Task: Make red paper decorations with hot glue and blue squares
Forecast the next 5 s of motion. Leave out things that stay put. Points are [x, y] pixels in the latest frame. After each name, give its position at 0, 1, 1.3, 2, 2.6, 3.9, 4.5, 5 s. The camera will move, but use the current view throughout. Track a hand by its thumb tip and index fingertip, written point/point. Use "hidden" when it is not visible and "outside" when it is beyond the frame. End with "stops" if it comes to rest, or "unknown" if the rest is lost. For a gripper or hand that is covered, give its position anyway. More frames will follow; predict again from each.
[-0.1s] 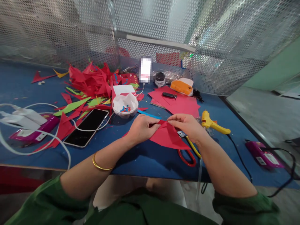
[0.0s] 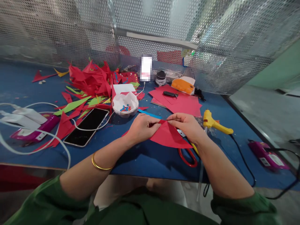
folded red paper wings: [162, 133] [163, 133] [163, 134] [162, 135] [162, 122] [156, 126] [157, 125] [149, 132]
left hand: [159, 123]/[156, 132] [163, 124]/[160, 128] [162, 125]/[160, 129] [162, 126]/[160, 131] [162, 116]/[157, 121] [165, 121]/[162, 122] [161, 116]/[159, 119] [148, 131]/[151, 131]
right hand: [167, 122]/[167, 121] [163, 130]/[165, 124] [162, 131]/[166, 125] [165, 128]/[167, 123] [173, 118]/[176, 116] [167, 125]/[167, 123] [168, 126]/[165, 121] [172, 144]/[169, 132]

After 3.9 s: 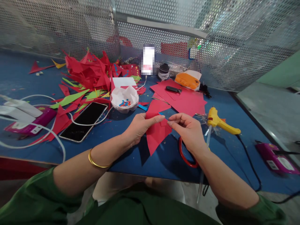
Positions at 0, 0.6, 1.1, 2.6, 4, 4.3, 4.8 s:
folded red paper wings: [157, 123] [157, 122] [148, 130] [151, 145] [147, 147] stops
left hand: [166, 118]/[163, 119] [161, 113]/[160, 116] [147, 128]/[150, 128] [145, 155]/[150, 155] [142, 151]/[140, 153] [142, 152]/[141, 152] [143, 170]/[146, 156]
right hand: [168, 122]/[169, 120] [169, 123]/[166, 119] [173, 144]/[170, 130] [161, 156]/[155, 150] [150, 154]/[152, 156] [150, 153]/[153, 156] [155, 155]/[157, 157]

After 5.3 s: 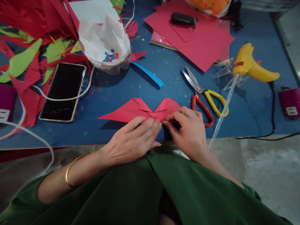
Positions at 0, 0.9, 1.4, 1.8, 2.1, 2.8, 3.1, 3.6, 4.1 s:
scissors with red and yellow handles: [203, 96] [202, 96] [206, 86] stops
left hand: [159, 142]/[162, 125] [165, 143]/[166, 124] [163, 143]/[168, 122] [165, 145]/[167, 123] [167, 144]/[172, 121] [169, 142]/[173, 121] stops
right hand: [165, 120]/[167, 123] [200, 118]/[199, 108] [203, 108]/[198, 101] [176, 118]/[174, 115] [176, 119]/[175, 114] [187, 115]/[187, 112] [197, 115]/[193, 111] [194, 115]/[190, 112] [192, 115]/[188, 113]

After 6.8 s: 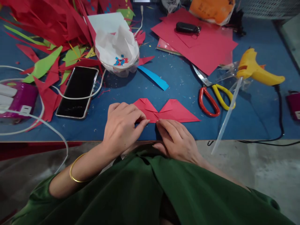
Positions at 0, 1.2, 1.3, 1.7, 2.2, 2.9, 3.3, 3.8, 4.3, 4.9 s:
left hand: [148, 118]/[143, 122] [129, 120]/[125, 121] [128, 119]/[125, 122] [122, 119]/[119, 121] [130, 139]/[134, 132] [128, 140]/[126, 122] [131, 147]/[128, 125] [147, 140]/[150, 126] [167, 142]/[168, 125] [159, 135]/[166, 126]
right hand: [152, 147]/[156, 125] [146, 140]/[146, 121] [145, 141]/[145, 122] [143, 142]/[142, 122] [144, 141]/[141, 122] [147, 138]/[143, 122] [146, 139]/[143, 122] [175, 137]/[176, 121] [182, 140]/[181, 124] [191, 132]/[190, 119]

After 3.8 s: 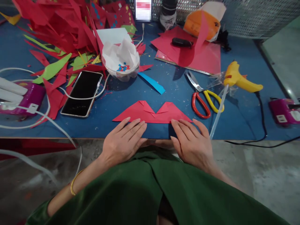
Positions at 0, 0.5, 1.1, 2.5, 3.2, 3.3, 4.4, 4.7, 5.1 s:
left hand: [144, 138]/[147, 126] [163, 141]/[164, 125] [156, 133]/[162, 125] [152, 115]/[150, 119] [156, 132]/[156, 119] [156, 133]/[156, 120] [167, 140]/[164, 119] [168, 139]/[165, 119] [170, 140]/[167, 120]
right hand: [170, 136]/[171, 121] [177, 139]/[175, 124] [184, 132]/[183, 120] [159, 118]/[160, 121] [161, 117]/[163, 120] [165, 117]/[166, 120] [170, 116]/[170, 120] [175, 116]/[172, 116] [180, 116]/[179, 115]

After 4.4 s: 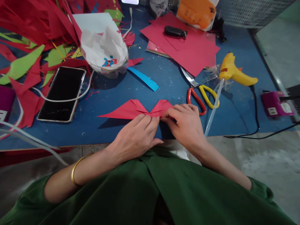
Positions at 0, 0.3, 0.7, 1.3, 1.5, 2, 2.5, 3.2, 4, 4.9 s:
left hand: [162, 141]/[159, 119] [163, 140]/[160, 119] [165, 140]/[162, 119] [172, 141]/[167, 119] [172, 139]/[173, 117] [172, 140]/[172, 117] [172, 138]/[172, 116] [169, 140]/[167, 118] [164, 138]/[164, 118] [141, 115]/[138, 120]
right hand: [165, 115]/[165, 120] [170, 115]/[167, 115] [175, 115]/[174, 114] [180, 114]/[179, 114] [180, 114]/[179, 113] [185, 113]/[186, 112] [179, 131]/[176, 116] [168, 137]/[174, 118] [166, 138]/[179, 115] [147, 147]/[150, 122]

